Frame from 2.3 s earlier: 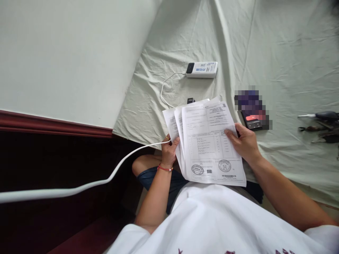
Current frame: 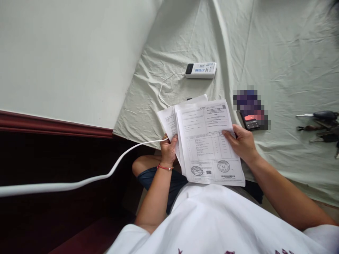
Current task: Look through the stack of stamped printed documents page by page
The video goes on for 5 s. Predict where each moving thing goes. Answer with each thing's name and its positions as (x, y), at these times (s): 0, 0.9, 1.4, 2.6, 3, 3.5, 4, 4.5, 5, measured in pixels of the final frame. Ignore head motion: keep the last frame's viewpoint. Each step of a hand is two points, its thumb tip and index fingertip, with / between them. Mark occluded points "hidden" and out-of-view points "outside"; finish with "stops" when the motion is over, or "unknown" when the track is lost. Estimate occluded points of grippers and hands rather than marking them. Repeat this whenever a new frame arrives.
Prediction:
stack of stamped printed documents: (206, 143) (205, 141) (206, 141) (209, 141) (211, 139) (216, 135) (216, 135) (210, 136) (209, 138)
right hand: (223, 131)/(223, 133) (224, 131)/(221, 127) (223, 131)/(229, 132) (226, 131)/(223, 126) (229, 130)/(227, 126) (233, 128)/(232, 122) (233, 128)/(232, 121) (230, 128)/(229, 124) (228, 130)/(225, 124)

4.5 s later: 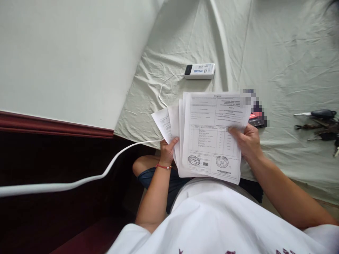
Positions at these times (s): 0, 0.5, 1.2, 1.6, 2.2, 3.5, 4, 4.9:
stack of stamped printed documents: (209, 135) (207, 138) (206, 136) (206, 136) (206, 136) (204, 143) (201, 142) (219, 110)
left hand: (179, 137)/(177, 134) (177, 136)/(176, 131) (178, 137)/(175, 130) (179, 136)/(176, 130) (179, 137)/(176, 129) (175, 144)/(179, 138) (166, 143)/(187, 138) (185, 148)/(181, 134)
right hand: (228, 128)/(228, 123) (226, 129)/(224, 123) (227, 127)/(227, 123) (227, 127)/(227, 122) (229, 126)/(228, 122) (224, 128)/(224, 122) (215, 133)/(217, 121) (219, 133)/(221, 125)

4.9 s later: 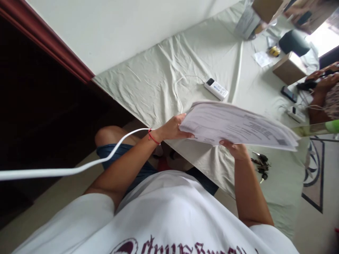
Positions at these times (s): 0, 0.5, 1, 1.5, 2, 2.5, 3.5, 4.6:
stack of stamped printed documents: (233, 126) (234, 126) (240, 146) (216, 137) (206, 148) (207, 154) (200, 151) (195, 153)
right hand: (219, 142)/(221, 136) (217, 142)/(218, 134) (226, 146)/(221, 143) (224, 150)/(220, 146) (224, 149)/(218, 148) (223, 154)/(219, 154) (225, 148)/(224, 147) (190, 97)/(191, 96)

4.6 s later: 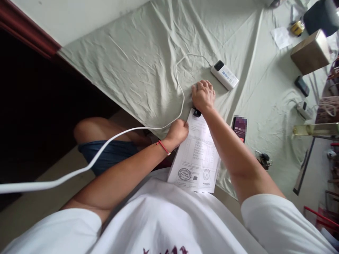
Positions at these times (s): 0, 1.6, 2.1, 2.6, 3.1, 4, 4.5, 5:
stack of stamped printed documents: (196, 154) (214, 165) (206, 138) (199, 127) (193, 130) (196, 128) (198, 127) (202, 126)
left hand: (187, 124)/(190, 131) (205, 158)/(202, 162) (179, 150)/(177, 153) (148, 145)/(153, 141) (138, 139)/(148, 136) (135, 142)/(145, 137) stops
right hand: (193, 86)/(194, 84) (239, 153)/(231, 146) (225, 143)/(222, 141) (221, 132)/(218, 131) (217, 134)/(215, 133) (215, 135)/(214, 138) (218, 135)/(216, 136) (223, 135)/(221, 136)

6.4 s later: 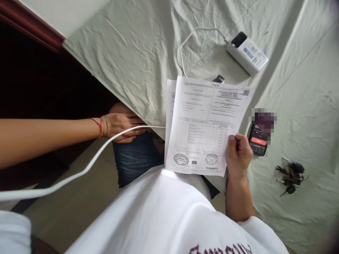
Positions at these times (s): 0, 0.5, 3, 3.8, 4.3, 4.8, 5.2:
stack of stamped printed documents: (206, 126) (199, 129) (264, 109) stops
right hand: (233, 137)/(231, 138) (219, 138)/(222, 143) (267, 141)/(271, 136) (265, 141)/(264, 138) (265, 141)/(261, 141) stops

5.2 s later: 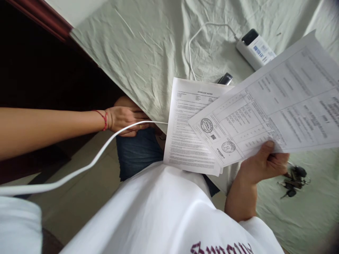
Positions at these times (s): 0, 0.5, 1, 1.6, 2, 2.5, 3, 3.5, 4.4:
stack of stamped printed documents: (270, 109) (269, 109) (264, 110) (230, 120) (209, 130) (209, 129) (209, 129) (211, 130) (215, 121)
right hand: (270, 142)/(267, 141) (270, 142)/(271, 138) (267, 142)/(268, 138) (244, 139)/(243, 147) (223, 139)/(234, 147) (224, 138)/(232, 148) (225, 137)/(233, 147) (227, 137)/(228, 139) (233, 134)/(232, 132)

